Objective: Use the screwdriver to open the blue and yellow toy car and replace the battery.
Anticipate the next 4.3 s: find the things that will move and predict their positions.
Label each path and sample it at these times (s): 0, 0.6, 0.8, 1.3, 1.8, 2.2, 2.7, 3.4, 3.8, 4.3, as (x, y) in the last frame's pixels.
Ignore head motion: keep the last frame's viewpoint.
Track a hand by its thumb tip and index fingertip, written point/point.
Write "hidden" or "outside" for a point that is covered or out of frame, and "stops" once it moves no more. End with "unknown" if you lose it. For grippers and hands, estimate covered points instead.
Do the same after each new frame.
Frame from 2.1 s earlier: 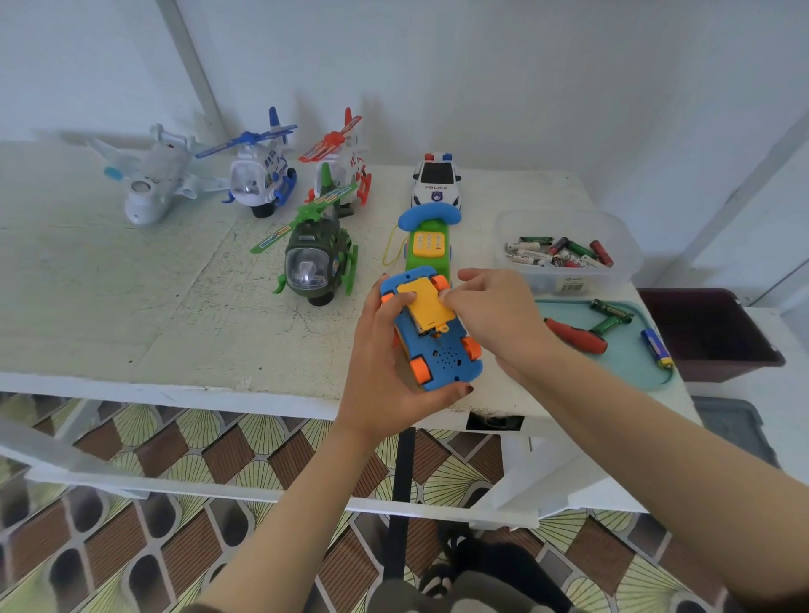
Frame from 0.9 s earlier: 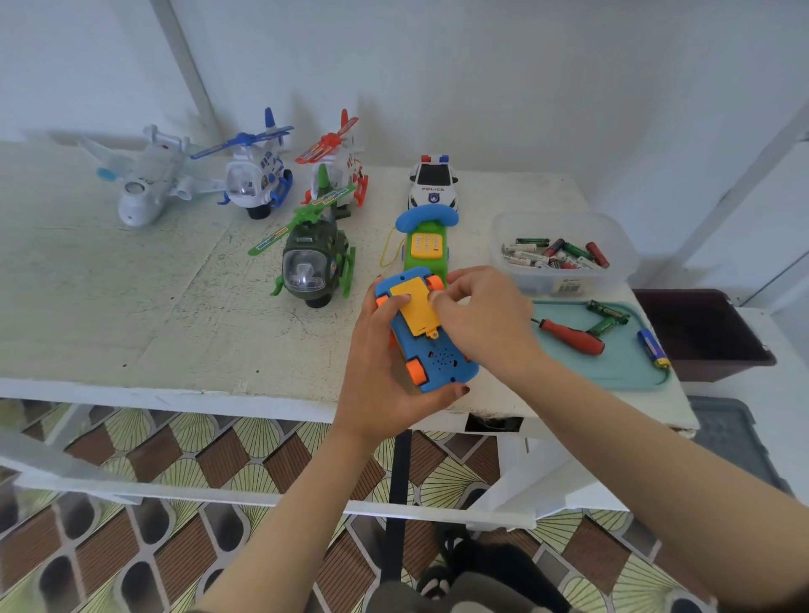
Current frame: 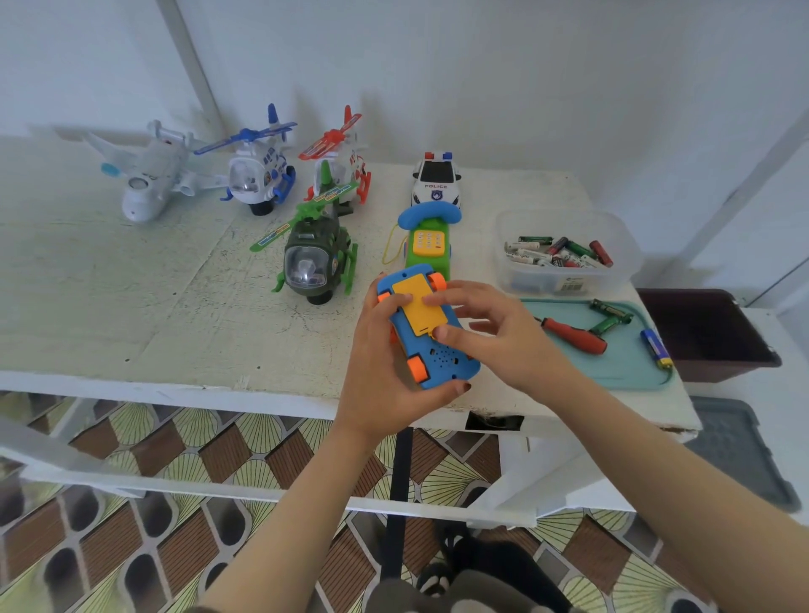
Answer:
red-handled screwdriver: (564, 332) (564, 332) (564, 332) (558, 327) (551, 320) (520, 240) (490, 259) (480, 267) (486, 282) (486, 283)
left hand: (461, 373)/(414, 302) (468, 373)/(432, 306) (469, 372)/(435, 305) (464, 379)/(424, 314) (461, 379)/(417, 315) (465, 378)/(426, 315) stops
right hand: (431, 328)/(424, 298) (437, 334)/(431, 290) (444, 329)/(429, 299) (548, 316)/(555, 310) (558, 324)/(565, 310) (522, 233)/(557, 210) (484, 242)/(488, 202) (473, 254)/(478, 217) (457, 259)/(457, 230) (462, 253)/(459, 223)

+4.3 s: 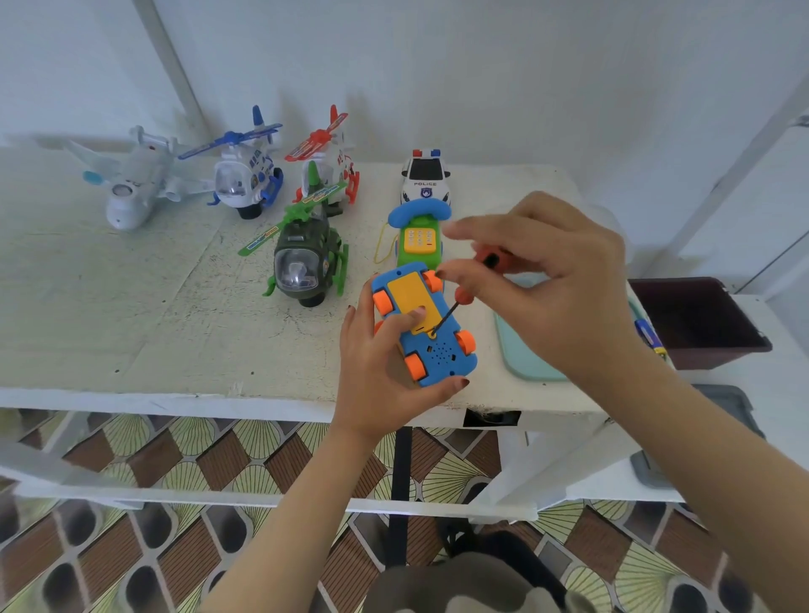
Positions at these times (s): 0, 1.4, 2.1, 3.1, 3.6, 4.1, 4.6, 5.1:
red-handled screwdriver: (477, 279) (470, 268) (468, 265) (467, 264) (483, 280) (472, 268) (490, 275) (469, 275)
right hand: (452, 250)/(448, 220) (450, 206)/(474, 254) (457, 213)/(444, 202) (486, 212)/(470, 161) (459, 235)/(483, 259) (475, 255)/(444, 184) (448, 218)/(526, 261) (456, 271)/(438, 231)

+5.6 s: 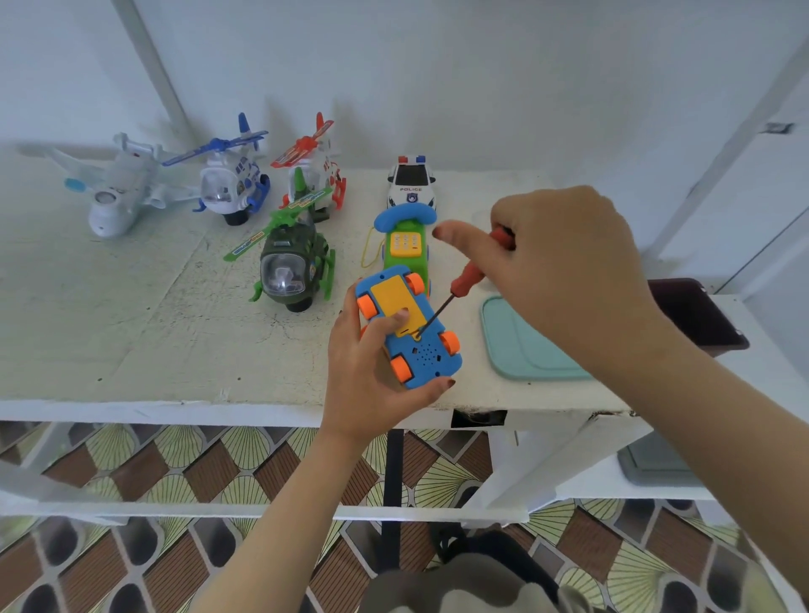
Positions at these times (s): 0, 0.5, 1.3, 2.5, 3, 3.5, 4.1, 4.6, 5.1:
blue and yellow toy phone car: (408, 327) (411, 326) (411, 327) (410, 327) (408, 330) (448, 233) (376, 169) (138, 191) (136, 264)
yellow battery cover: (398, 305) (400, 304) (399, 305) (399, 304) (395, 307) (425, 211) hidden hidden hidden
red-handled screwdriver: (475, 269) (446, 271) (447, 266) (500, 251) (505, 328) (489, 322) stops
left hand: (450, 369)/(411, 318) (452, 372)/(411, 317) (454, 368)/(411, 316) (453, 371)/(408, 318) (447, 372)/(407, 322) (496, 281)/(436, 226) (400, 224)/(331, 158) (158, 248)/(118, 181) (136, 303)/(142, 253)
right hand: (435, 219)/(514, 261) (448, 266)/(436, 247) (455, 244)/(426, 197) (522, 209)/(536, 245) (522, 336)/(534, 327) (484, 247)/(465, 274) (403, 196)/(369, 201) (166, 211)/(142, 189) (136, 280)/(122, 256)

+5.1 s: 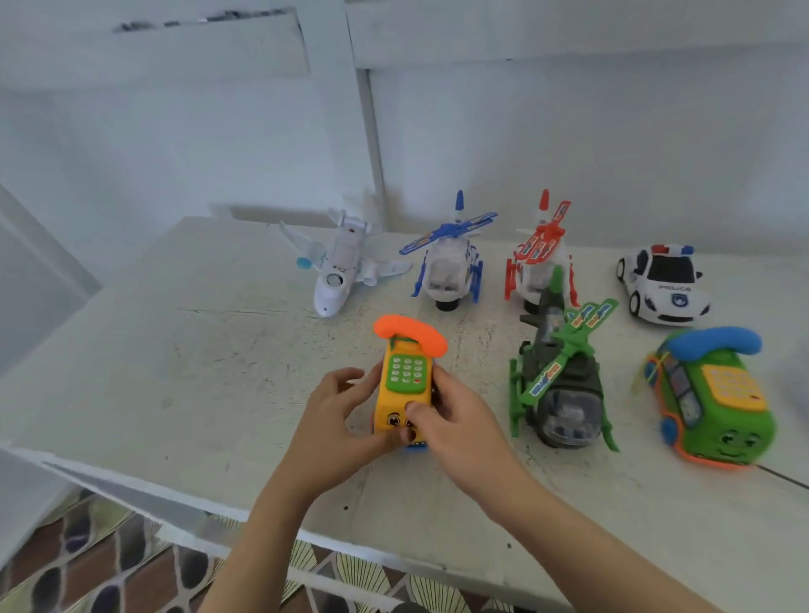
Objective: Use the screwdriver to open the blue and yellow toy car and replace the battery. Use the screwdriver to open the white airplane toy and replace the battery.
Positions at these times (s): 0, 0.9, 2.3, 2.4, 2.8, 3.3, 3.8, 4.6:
blue and yellow toy phone car: (406, 386) (423, 363) stops
white toy airplane: (340, 263) (340, 263) (340, 263) (340, 263) (342, 260) (341, 257) (274, 186) (661, 295)
left hand: (408, 436)/(391, 359) (417, 383)/(419, 343) (356, 349)/(348, 307) (342, 322)/(301, 281) (328, 297)/(313, 280) (342, 302)/(329, 306) (280, 238)/(280, 235) (790, 505)/(671, 409)
right hand: (407, 406)/(390, 373) (426, 369)/(435, 335) (439, 340)/(447, 313) (441, 334)/(446, 306) (437, 332)/(436, 307) (448, 344)/(448, 316) (433, 349)/(427, 318) (695, 398)/(695, 338)

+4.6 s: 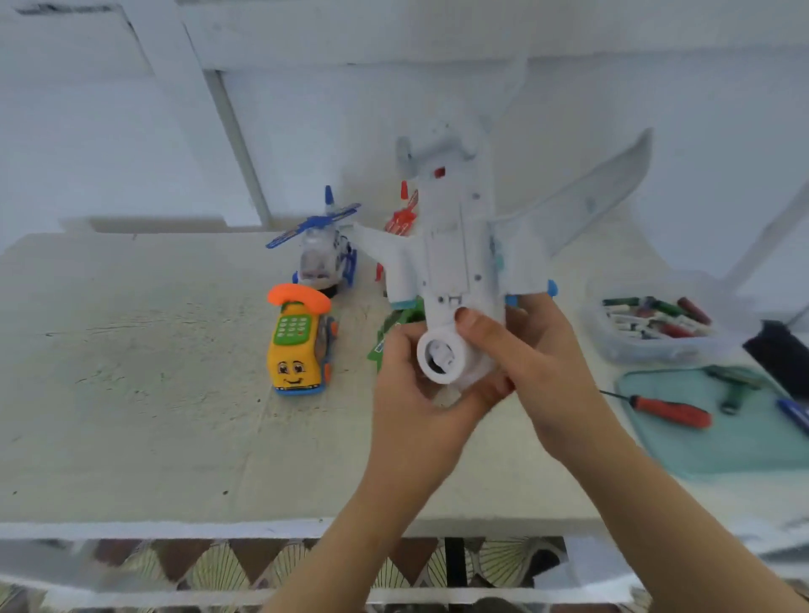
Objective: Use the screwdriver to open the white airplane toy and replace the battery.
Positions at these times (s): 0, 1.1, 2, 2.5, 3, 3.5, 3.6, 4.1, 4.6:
red-handled screwdriver: (657, 408) (657, 408) (721, 312) (691, 364) stops
white toy airplane: (455, 253) (670, 479) (644, 463) (632, 458) (624, 454) (626, 454) (627, 454) (618, 453) (617, 452)
left hand: (515, 383)/(456, 336) (628, 531)/(602, 468) (609, 528)/(560, 445) (583, 491)/(546, 445) (580, 492)/(544, 437) (581, 490)/(549, 437) (582, 490)/(548, 438) (575, 484)/(541, 439) (576, 483)/(543, 438)
right hand: (450, 320)/(463, 279) (685, 402)/(666, 431) (801, 322)/outside (760, 384)/(768, 322) (746, 388)/(755, 333) (746, 388)/(752, 332) (743, 391)/(756, 337) (766, 363)/(760, 328) (779, 359)/(755, 335)

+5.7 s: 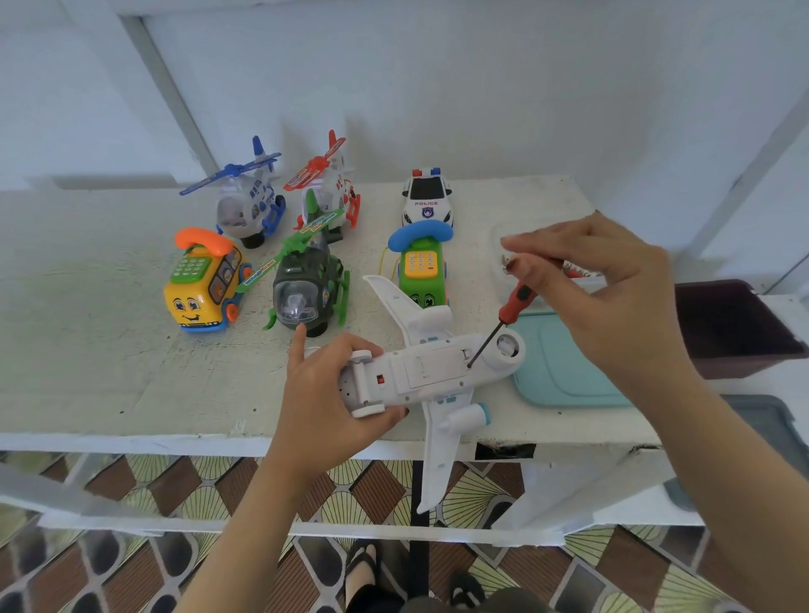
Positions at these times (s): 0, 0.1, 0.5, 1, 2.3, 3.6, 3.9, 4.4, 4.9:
red-handled screwdriver: (522, 296) (521, 292) (522, 291) (519, 296) (521, 297) (548, 337) (545, 341) (559, 343) (563, 337)
white toy airplane: (432, 372) (433, 372) (433, 372) (434, 374) (424, 373) (412, 368) stops
left hand: (405, 401)/(380, 366) (405, 402)/(380, 367) (405, 401)/(379, 367) (399, 409)/(379, 366) (394, 413)/(391, 357) (382, 410)/(383, 349) (384, 412)/(385, 348) (387, 408)/(388, 348) (385, 405)/(386, 343)
right hand: (514, 251)/(508, 233) (516, 247)/(509, 222) (511, 253)/(500, 228) (531, 270)/(507, 239) (518, 263)/(534, 232) (530, 346)/(509, 340) (531, 348)/(517, 348) (543, 353)/(526, 340) (546, 344)/(535, 339)

